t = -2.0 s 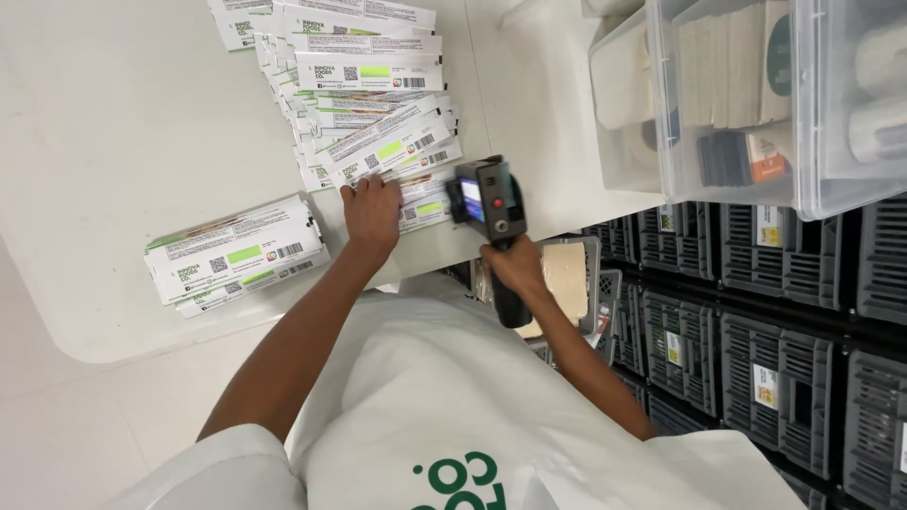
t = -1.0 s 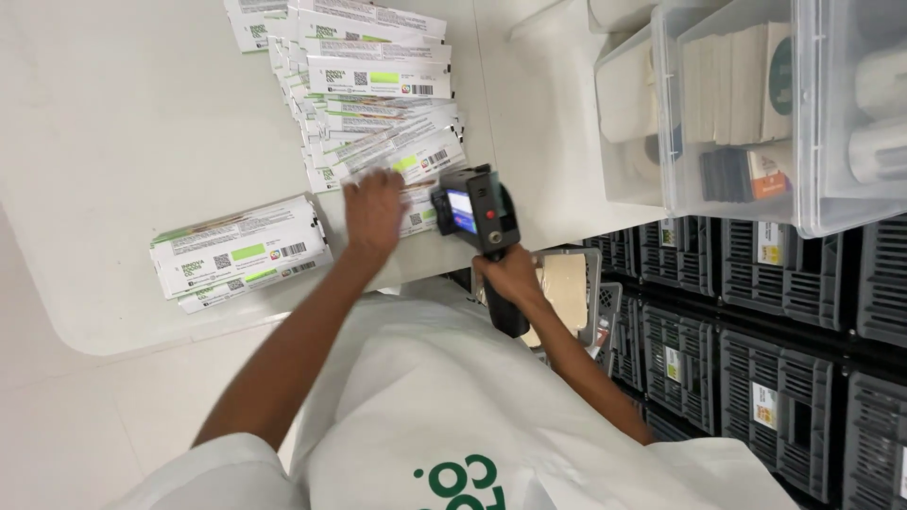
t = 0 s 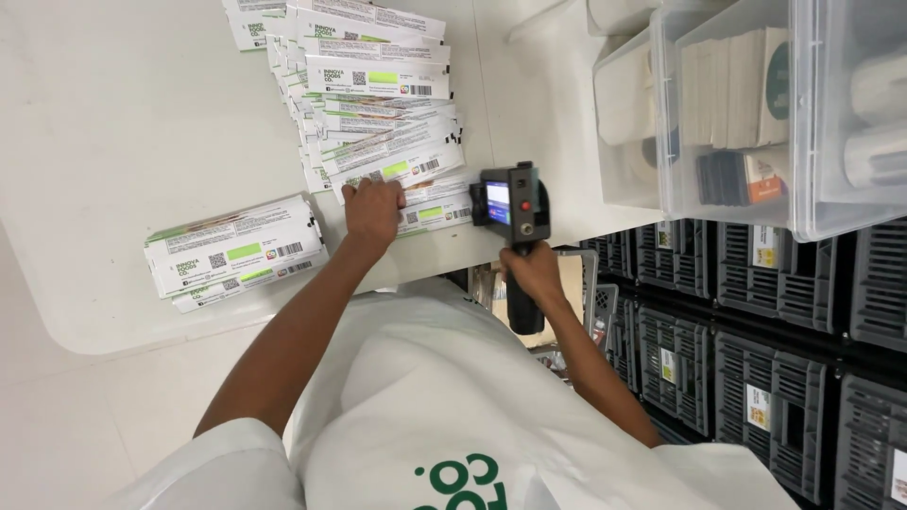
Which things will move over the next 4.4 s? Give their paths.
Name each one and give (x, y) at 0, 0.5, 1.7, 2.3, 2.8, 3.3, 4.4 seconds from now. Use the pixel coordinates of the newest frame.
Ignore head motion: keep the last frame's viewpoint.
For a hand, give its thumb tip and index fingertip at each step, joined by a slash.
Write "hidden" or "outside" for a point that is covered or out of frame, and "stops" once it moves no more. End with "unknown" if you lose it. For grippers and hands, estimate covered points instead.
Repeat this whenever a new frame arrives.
black handheld inkjet printer: (516, 224) (524, 234) (477, 228) (477, 226) (527, 228) (472, 228) (493, 224)
white packet with green patch: (394, 159) (391, 137) hidden hidden hidden hidden hidden
white packet with green patch: hidden hidden hidden (414, 210) (396, 141) (378, 124) (378, 124)
left hand: (396, 218)/(394, 211) (382, 177)/(390, 177) (395, 224)/(390, 203) (397, 219)/(392, 203) (391, 188)/(392, 180) (400, 223)/(394, 211) (380, 189)/(377, 175)
right hand: (497, 256)/(502, 263) (497, 264)/(510, 266) (468, 259)/(476, 267) (466, 261)/(479, 267) (501, 257)/(512, 259) (467, 260)/(477, 269) (477, 261)/(485, 266)

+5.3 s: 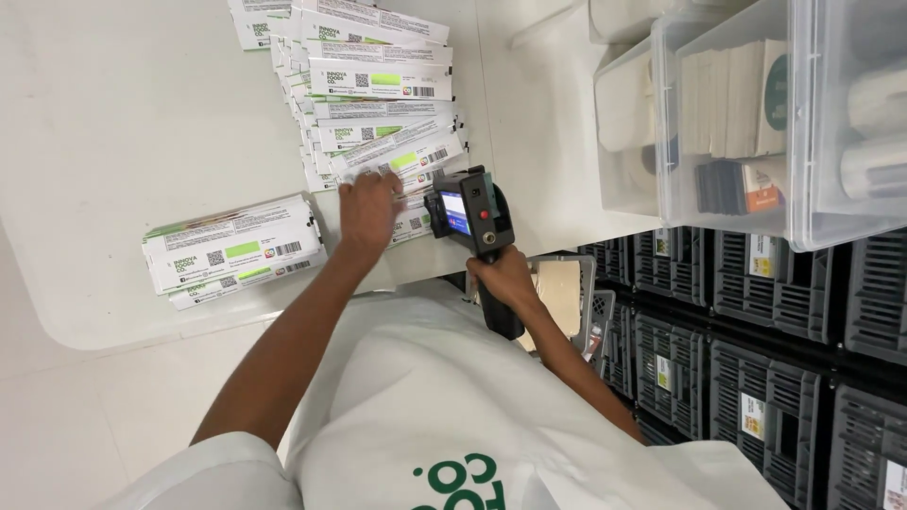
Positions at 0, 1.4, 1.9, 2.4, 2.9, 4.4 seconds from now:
black handheld inkjet printer: (478, 231) (525, 215) (469, 223) (411, 238) (363, 245) (329, 246)
stack of white packets: (234, 251) (234, 251) (217, 211) (278, 246) (127, 259) (127, 259)
white packet with green patch: hidden (422, 197) (229, 204) stops
white packet with green patch: hidden hidden hidden hidden (309, 217) (115, 129)
left hand: (398, 206)/(396, 195) (380, 185)/(375, 171) (248, 207)/(237, 201) (265, 240)/(265, 221) (280, 232)/(277, 225) (213, 244)/(206, 242)
right hand: (467, 264)/(473, 271) (501, 255)/(502, 242) (439, 269)/(449, 255) (375, 281)/(404, 264) (355, 285)/(372, 287) (317, 283)/(326, 292)

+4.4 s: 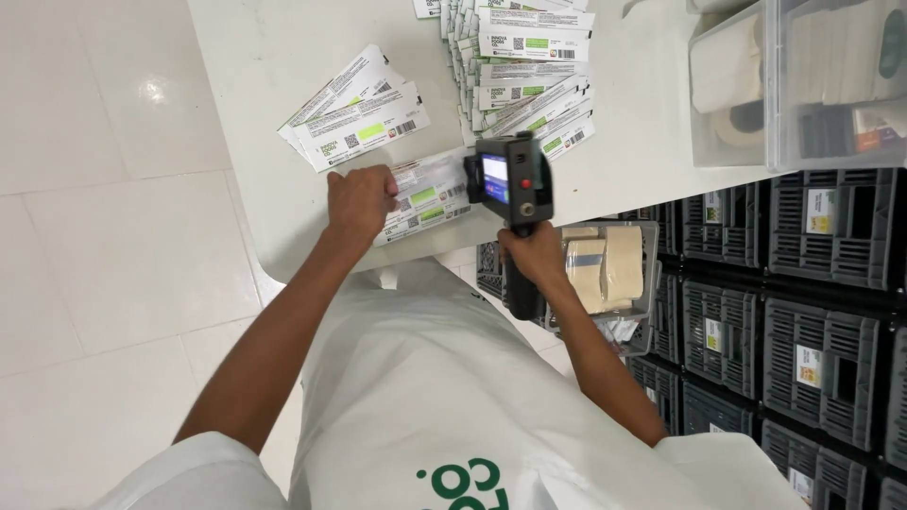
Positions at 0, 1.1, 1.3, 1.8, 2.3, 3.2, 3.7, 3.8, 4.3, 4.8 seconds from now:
black handheld inkjet printer: (514, 203) (474, 207) (467, 206) (460, 206) (503, 198) (454, 198) (506, 193) (499, 193) (489, 183) (456, 194)
white packet with green patch: (422, 184) (379, 137) (374, 138) hidden hidden hidden hidden hidden hidden hidden
white packet with green patch: hidden hidden hidden (396, 183) (392, 140) (341, 103) (341, 103) hidden hidden hidden
left hand: (390, 203)/(390, 200) (374, 183)/(371, 162) (379, 200)/(379, 186) (380, 194)/(376, 176) (349, 169)/(346, 152) (379, 200)/(375, 185) (376, 179)/(370, 153) (386, 193)/(384, 175) (378, 192)/(377, 186) (378, 197)/(374, 181)
right hand: (501, 235)/(506, 244) (462, 246)/(471, 258) (461, 243)/(469, 256) (453, 247)/(460, 256) (484, 234)/(490, 247) (448, 241)/(457, 251) (485, 230)/(494, 240) (480, 231)/(492, 240) (475, 225)/(485, 232) (449, 236)/(458, 247)

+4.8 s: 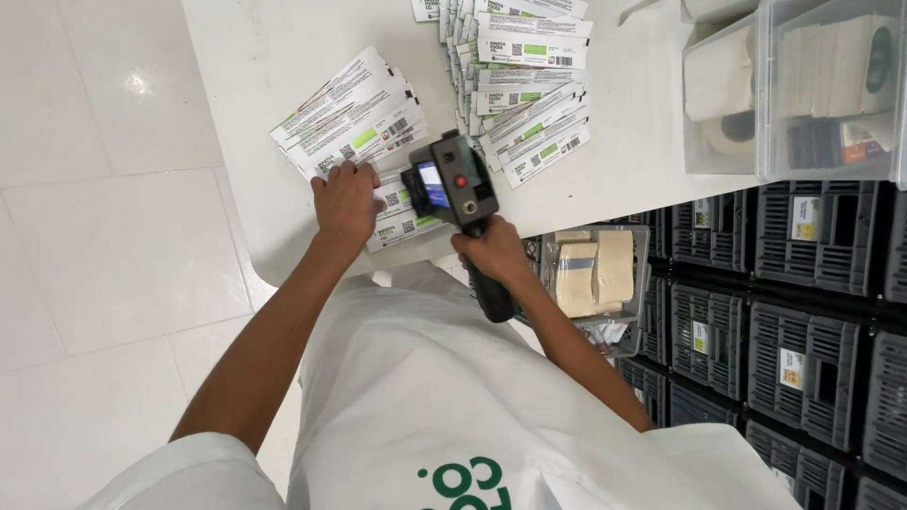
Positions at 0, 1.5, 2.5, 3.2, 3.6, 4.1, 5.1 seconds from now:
black handheld inkjet printer: (458, 200) (530, 190) (542, 192) (488, 190) (543, 183) (465, 197) (498, 182)
white packet with green patch: hidden hidden (416, 184) (416, 186) (411, 168) (359, 141) (359, 141)
left hand: (377, 204)/(372, 188) (364, 171)/(357, 158) (387, 186)/(381, 170) (388, 205)/(386, 200) (382, 192)/(381, 184) (384, 207)/(382, 200) (386, 202)/(388, 196)
right hand: (453, 243)/(462, 254) (503, 232)/(512, 233) (522, 238)/(521, 232) (477, 231)/(489, 244) (517, 224)/(523, 221) (465, 237)/(476, 241) (485, 224)/(493, 230)

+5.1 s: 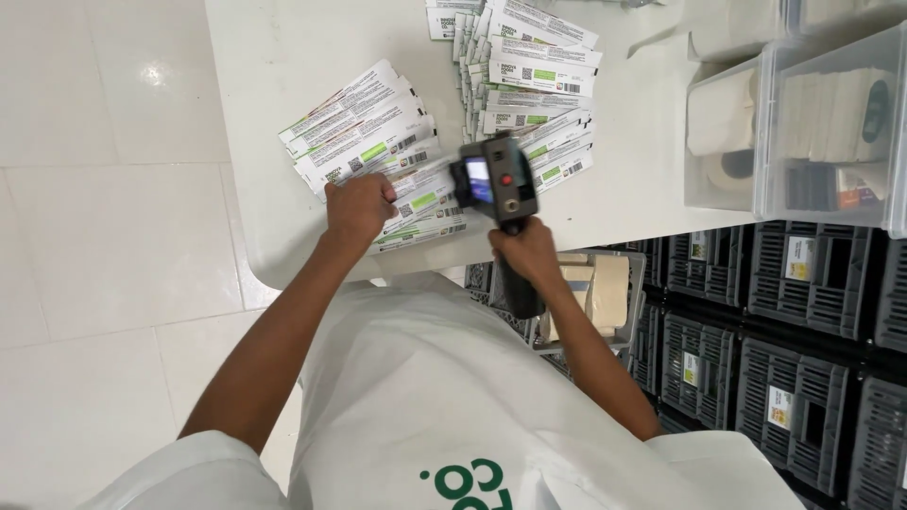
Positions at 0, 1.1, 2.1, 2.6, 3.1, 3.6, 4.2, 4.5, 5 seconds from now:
black handheld inkjet printer: (500, 200) (482, 172) (516, 212) (523, 219) (497, 223) (493, 222) (488, 225) (525, 221) (462, 228)
white packet with green patch: hidden (414, 184) (404, 188) (357, 103) (299, 73) stops
left hand: (388, 211)/(390, 205) (386, 202)/(387, 191) (370, 203)/(373, 190) (334, 136)/(324, 122) (347, 152)/(339, 131) (383, 213)/(384, 205) (382, 218)/(381, 201) (383, 208)/(384, 204) (381, 199)/(376, 177)
right hand: (484, 240)/(492, 247) (477, 219)/(486, 223) (496, 248)/(506, 246) (508, 263)/(505, 262) (482, 260)/(485, 267) (476, 259)/(486, 266) (476, 261)/(486, 271) (499, 256)/(506, 263) (457, 271)/(462, 280)

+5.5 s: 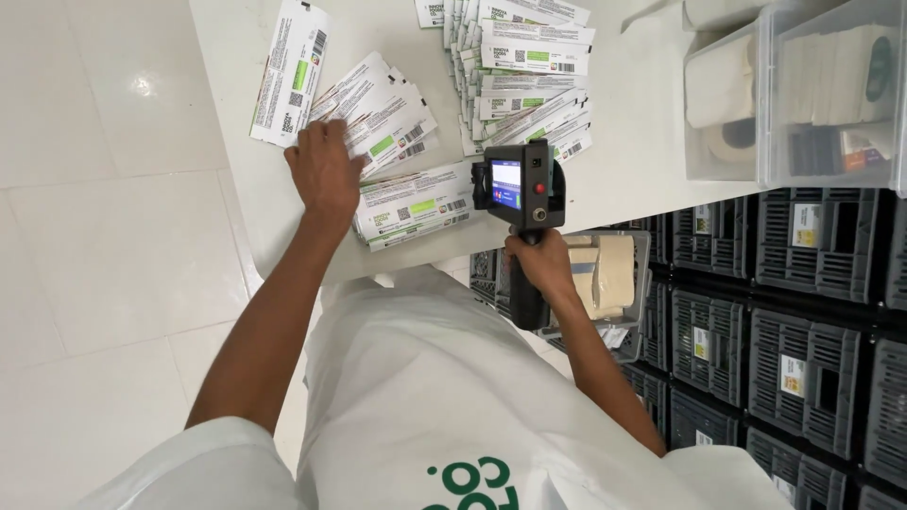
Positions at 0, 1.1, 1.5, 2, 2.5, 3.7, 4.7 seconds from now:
black handheld inkjet printer: (522, 207) (530, 199) (530, 197) (531, 196) (521, 196) (468, 206) (470, 211)
white packet with green patch: (374, 127) (351, 76) stops
white packet with green patch: hidden (388, 142) (388, 141) (387, 144) (410, 184) hidden hidden
left hand: (356, 159)/(343, 133) (350, 153)/(347, 142) (352, 165)/(343, 135) (353, 165)/(340, 141) (391, 199)/(382, 180) (390, 213)/(384, 202) (381, 215)/(379, 203)
right hand: (499, 245)/(505, 253) (508, 238)/(511, 230) (509, 234)/(515, 225) (508, 236)/(514, 224) (498, 232)/(504, 233) (461, 251)/(472, 263) (466, 252)/(474, 262)

